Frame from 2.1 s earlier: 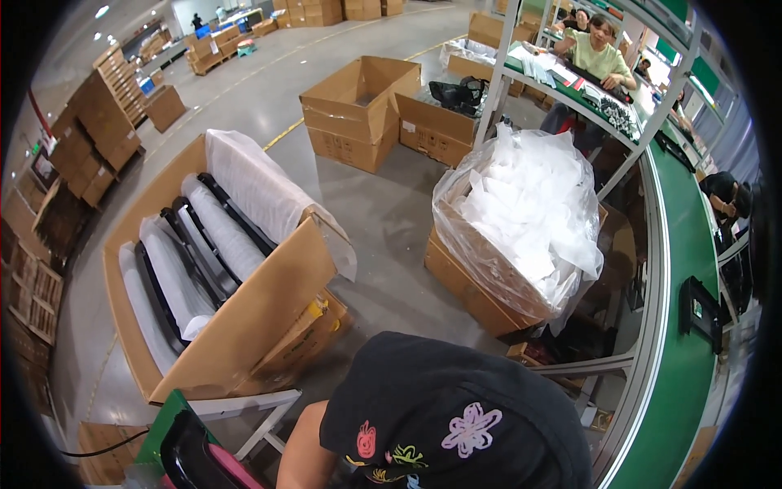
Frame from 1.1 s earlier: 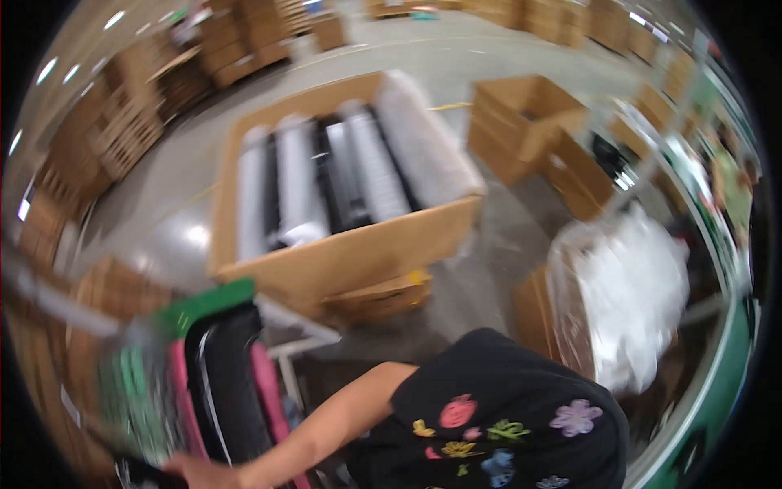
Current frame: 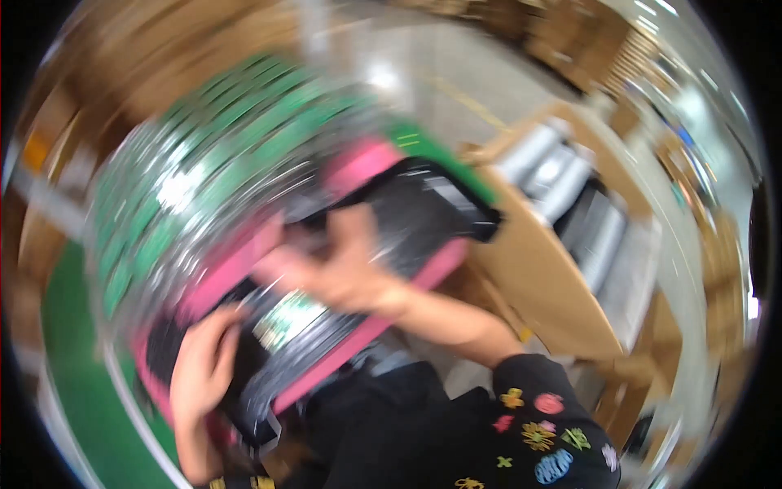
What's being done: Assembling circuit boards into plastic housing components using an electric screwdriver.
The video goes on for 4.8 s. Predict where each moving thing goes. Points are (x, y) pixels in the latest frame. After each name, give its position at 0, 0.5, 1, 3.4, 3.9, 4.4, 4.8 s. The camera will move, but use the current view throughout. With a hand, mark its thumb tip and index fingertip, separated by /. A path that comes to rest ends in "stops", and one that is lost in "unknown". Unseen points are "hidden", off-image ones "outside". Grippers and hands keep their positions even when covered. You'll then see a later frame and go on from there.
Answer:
black electric screwdriver: (305, 235) (203, 245) (210, 241) hidden hidden hidden hidden
left hand: (231, 336)/(240, 317) (228, 318)/(234, 302) (240, 310)/(234, 298) outside outside stops
right hand: (263, 263)/(263, 232) (200, 300)/(210, 273) (203, 291)/(220, 262) unknown

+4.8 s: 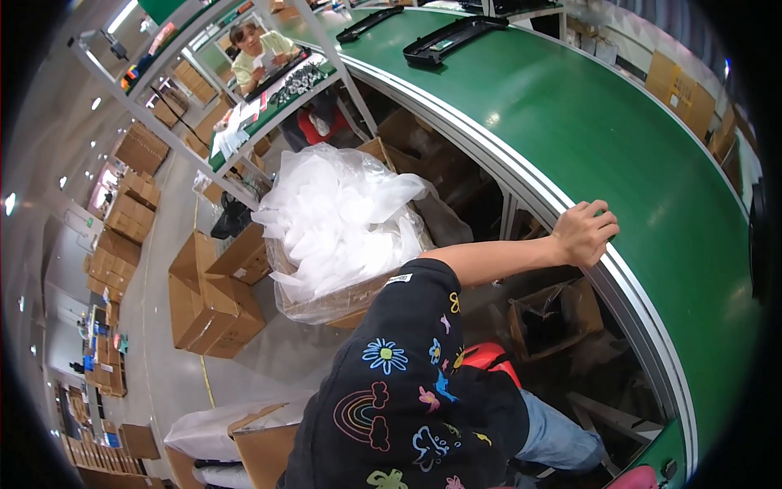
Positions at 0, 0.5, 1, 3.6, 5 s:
left hand: (602, 240)/(613, 230) (603, 238)/(613, 231) (604, 238)/(616, 232) (385, 257)/(364, 238) (258, 240)/(258, 249)

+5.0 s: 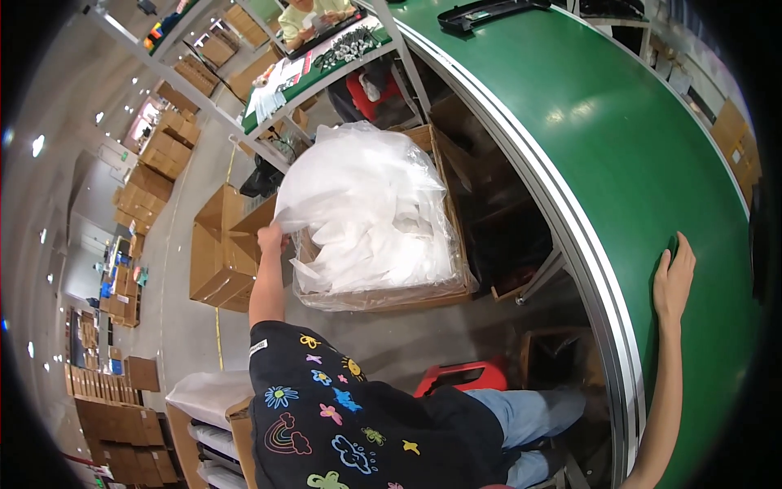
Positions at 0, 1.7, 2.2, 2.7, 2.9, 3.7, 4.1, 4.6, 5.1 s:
left hand: (282, 221)/(283, 228) (426, 273)/(418, 265) (412, 237)/(406, 231) (407, 228)/(400, 230) (438, 218)/(432, 227) (446, 228)/(439, 239) (450, 238)/(445, 253) (450, 290)/(433, 265) (437, 289)/(436, 282)
right hand: (671, 252)/(681, 234) (682, 233)/(689, 212) (668, 226)/(677, 205) (660, 209)/(669, 190) (650, 198)/(660, 180) (627, 171)/(641, 157) (618, 167)/(634, 154) (620, 151)/(634, 138) (610, 145)/(625, 133)

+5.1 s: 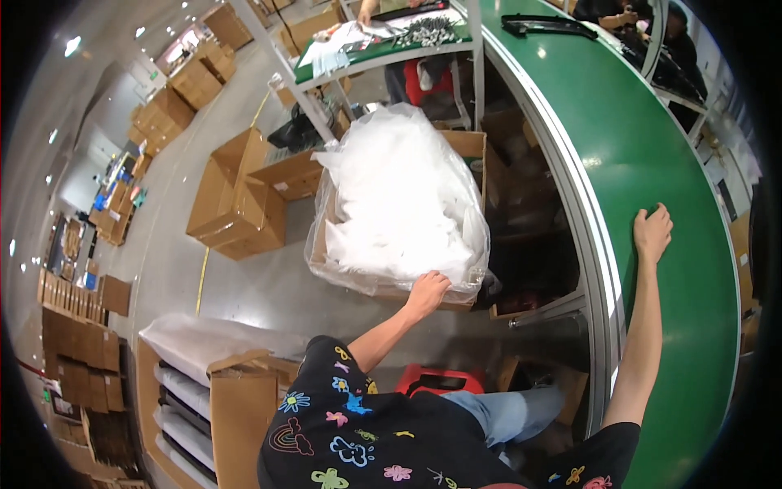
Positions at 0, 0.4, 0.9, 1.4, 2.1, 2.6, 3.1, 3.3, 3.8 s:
clear plastic bag of white foam wraps: (400, 202) (404, 199) (405, 201) (402, 214) (384, 269) stops
cardboard box lined with plastic: (395, 235) (398, 226) (402, 226) (397, 242) (386, 306) stops
left hand: (449, 290)/(450, 282) (437, 287)/(441, 284) (418, 290)/(419, 286) (422, 308)/(423, 306) (444, 377)/(442, 374) (453, 357)/(450, 355) (441, 367)/(443, 348) (428, 372)/(435, 359) (308, 318)/(289, 309)
right hand: (646, 211)/(661, 205) (643, 204)/(658, 198) (636, 190)/(652, 183) (532, 227)/(548, 202) (489, 324)/(490, 326) (491, 324)/(485, 330) (494, 323)/(509, 320) (490, 323)/(496, 322) (488, 314)/(485, 318)

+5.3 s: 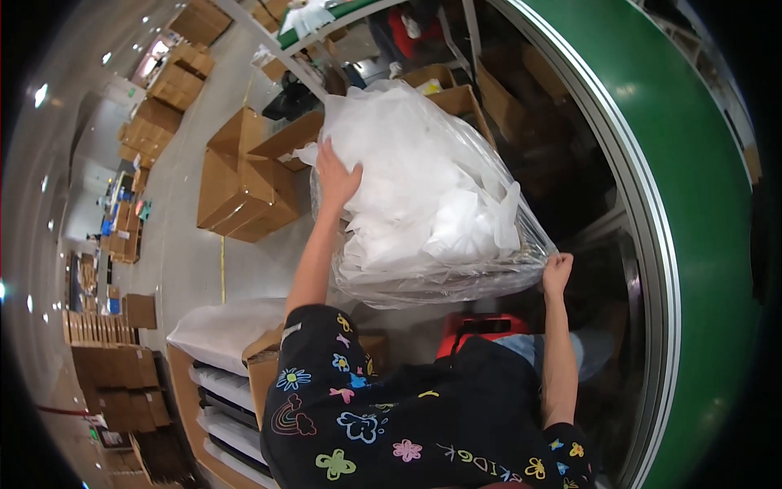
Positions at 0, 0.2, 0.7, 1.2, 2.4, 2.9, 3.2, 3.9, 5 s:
clear plastic bag of white foam wraps: (418, 196) (427, 201) (424, 202) (432, 199) (453, 198) (423, 203) stops
left hand: (361, 167)/(329, 138) (410, 140)/(379, 106) (419, 190)/(422, 186) (530, 243)/(538, 225) (535, 239)/(536, 231) (493, 318)/(500, 301) (502, 320)/(506, 305) (543, 319)/(555, 300) (546, 330)/(550, 309)
right hand: (553, 255)/(555, 256) (559, 259)/(558, 257) (554, 242)/(544, 253) (546, 253)/(551, 250) (605, 285)/(608, 278) (618, 311)/(622, 305) (622, 320)/(625, 315) (636, 361)/(638, 351) (640, 394)/(632, 398)

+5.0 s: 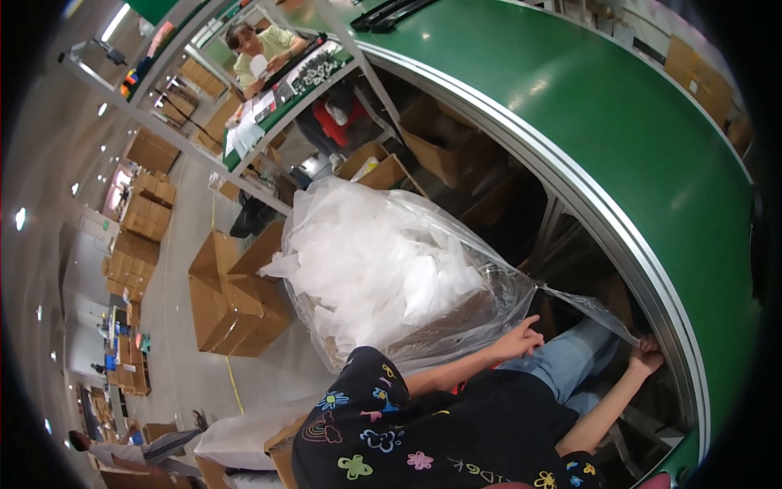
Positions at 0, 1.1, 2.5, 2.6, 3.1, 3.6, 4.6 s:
left hand: (541, 336)/(539, 317) (561, 288)/(563, 296) (543, 304)/(544, 301) (546, 306)/(543, 304) (549, 323)/(548, 319) (521, 300)/(521, 297) (495, 263)/(498, 266)
right hand: (666, 339)/(660, 347) (589, 281)/(589, 273) (632, 335)/(629, 339) (635, 342)/(636, 341) (565, 322)/(564, 328) (613, 330)/(616, 331) (589, 300)/(584, 302)

